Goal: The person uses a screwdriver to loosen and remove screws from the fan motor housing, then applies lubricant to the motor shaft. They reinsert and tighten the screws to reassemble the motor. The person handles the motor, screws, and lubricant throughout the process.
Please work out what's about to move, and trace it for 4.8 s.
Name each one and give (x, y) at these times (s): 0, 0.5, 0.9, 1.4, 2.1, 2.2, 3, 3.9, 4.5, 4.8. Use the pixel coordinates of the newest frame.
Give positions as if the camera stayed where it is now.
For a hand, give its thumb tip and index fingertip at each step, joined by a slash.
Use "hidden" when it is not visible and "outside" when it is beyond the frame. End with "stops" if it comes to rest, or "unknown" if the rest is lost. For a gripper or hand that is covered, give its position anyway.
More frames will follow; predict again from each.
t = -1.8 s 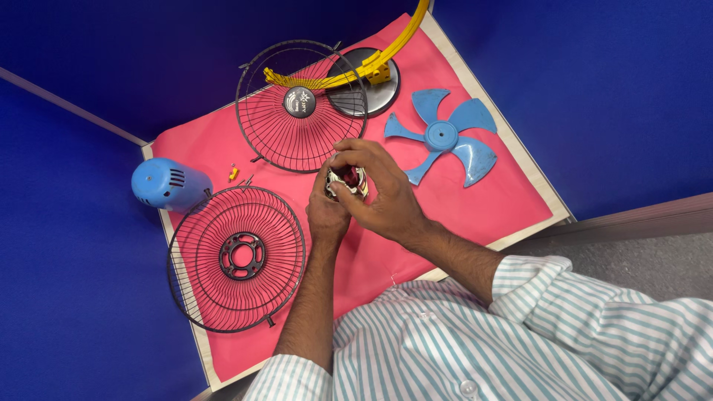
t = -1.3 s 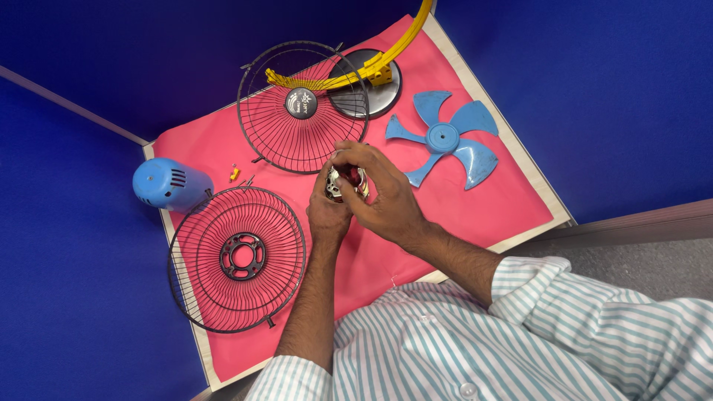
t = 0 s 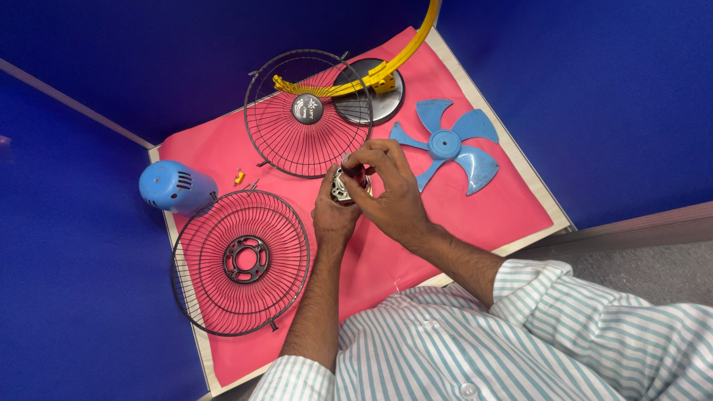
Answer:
right hand: (346, 180)/(350, 162) (344, 182)/(353, 163) (351, 185)/(355, 161) (357, 180)/(355, 155) (350, 181)/(357, 158) (351, 179)/(355, 158) (339, 197)/(350, 165) (336, 189)/(342, 166) (340, 184)/(340, 165) (362, 177)/(355, 147)

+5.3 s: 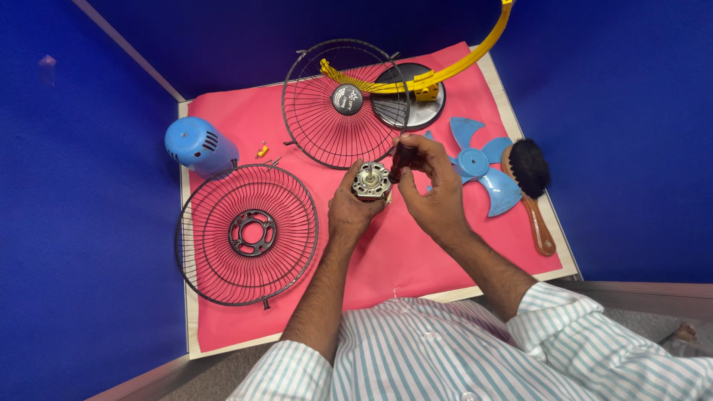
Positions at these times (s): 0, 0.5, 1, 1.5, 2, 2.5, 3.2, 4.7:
metal fan motor: (372, 182) (373, 183) (379, 190) stops
screwdriver with dark red handle: (400, 164) (408, 159) (426, 192) (414, 200) (419, 201) (420, 203) (423, 206) (461, 168)
left hand: (388, 205)/(357, 162) (386, 207)/(358, 164) (368, 197)/(365, 169) (370, 194)/(372, 170) (370, 178)/(365, 169) (380, 207)/(375, 204) (386, 207)/(383, 202) (383, 214)/(379, 206)
right hand: (399, 171)/(405, 140) (410, 155)/(420, 126) (406, 190)/(404, 173) (396, 211)/(397, 180) (391, 212)/(404, 182) (387, 211)/(405, 189) (403, 204)/(408, 188) (492, 157)/(510, 142)

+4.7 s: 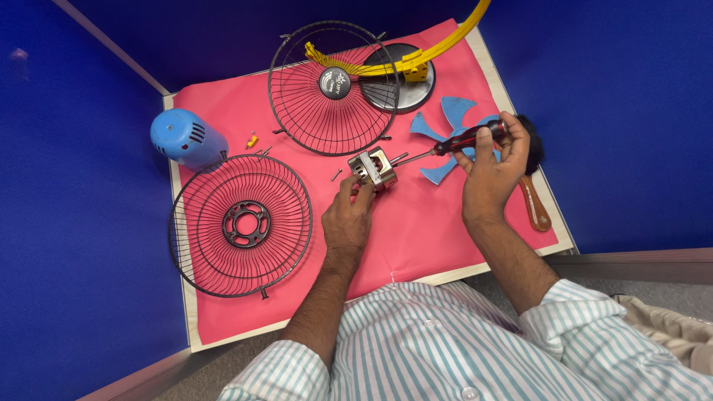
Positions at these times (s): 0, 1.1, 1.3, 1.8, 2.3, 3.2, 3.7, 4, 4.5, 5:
screwdriver with dark red handle: (451, 145) (440, 164) (441, 158) stops
right hand: (482, 132)/(501, 115) (475, 147)/(487, 142) (462, 143)/(487, 133) (466, 142)/(486, 128) (473, 138)/(490, 126) (470, 134)/(487, 129) (474, 143)/(489, 130) (462, 135)/(487, 126) (464, 131)/(486, 130) (472, 134)/(486, 135)

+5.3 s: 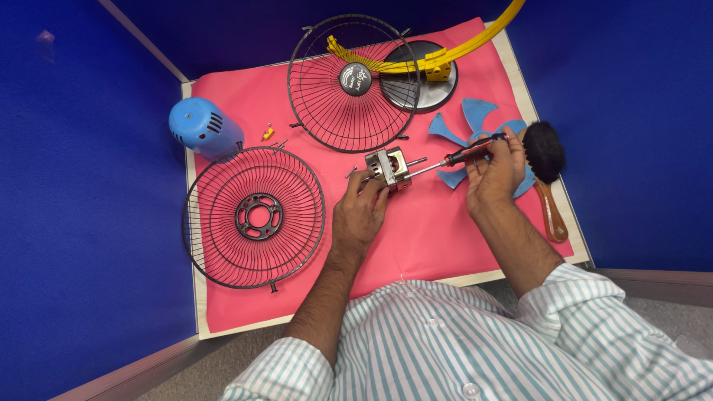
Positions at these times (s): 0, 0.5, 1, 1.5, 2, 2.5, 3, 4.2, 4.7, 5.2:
right hand: (493, 139)/(507, 129) (487, 139)/(507, 131) (490, 143)/(499, 142) (487, 146)/(498, 143) (492, 148)/(495, 146) (491, 153)/(504, 144) (477, 151)/(496, 147) (481, 148)/(503, 143) (484, 143)/(507, 134) (490, 137)/(511, 134)

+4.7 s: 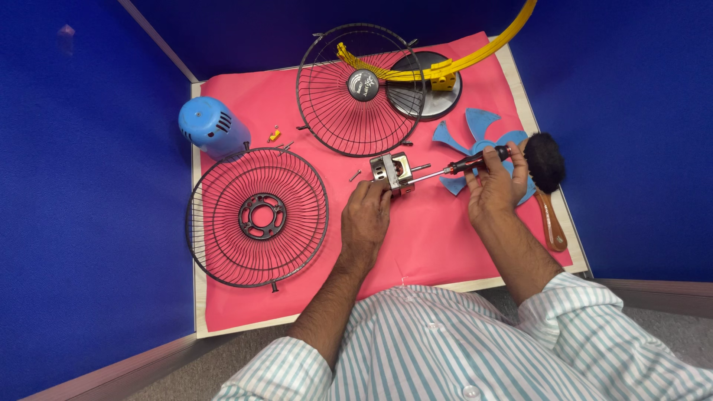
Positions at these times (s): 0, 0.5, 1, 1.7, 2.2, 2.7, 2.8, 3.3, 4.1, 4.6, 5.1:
right hand: (488, 152)/(511, 145) (494, 147)/(515, 144) (499, 145)/(513, 146) (495, 141)/(503, 147) (486, 145)/(511, 134) (490, 146)/(512, 140) (486, 145)/(514, 143) (492, 150)/(506, 146) (494, 149)/(507, 141) (496, 148)/(511, 145) (510, 156)/(505, 147)

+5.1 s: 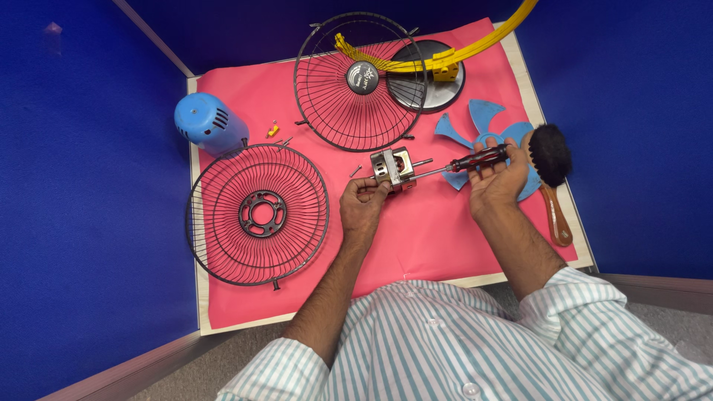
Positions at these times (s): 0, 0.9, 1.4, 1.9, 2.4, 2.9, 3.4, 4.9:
right hand: (512, 149)/(507, 139) (498, 142)/(507, 137) (492, 139)/(510, 131) (493, 135)/(511, 125) (492, 136)/(509, 129) (495, 138)/(504, 123) (491, 137)/(503, 126) (494, 137)/(504, 131)

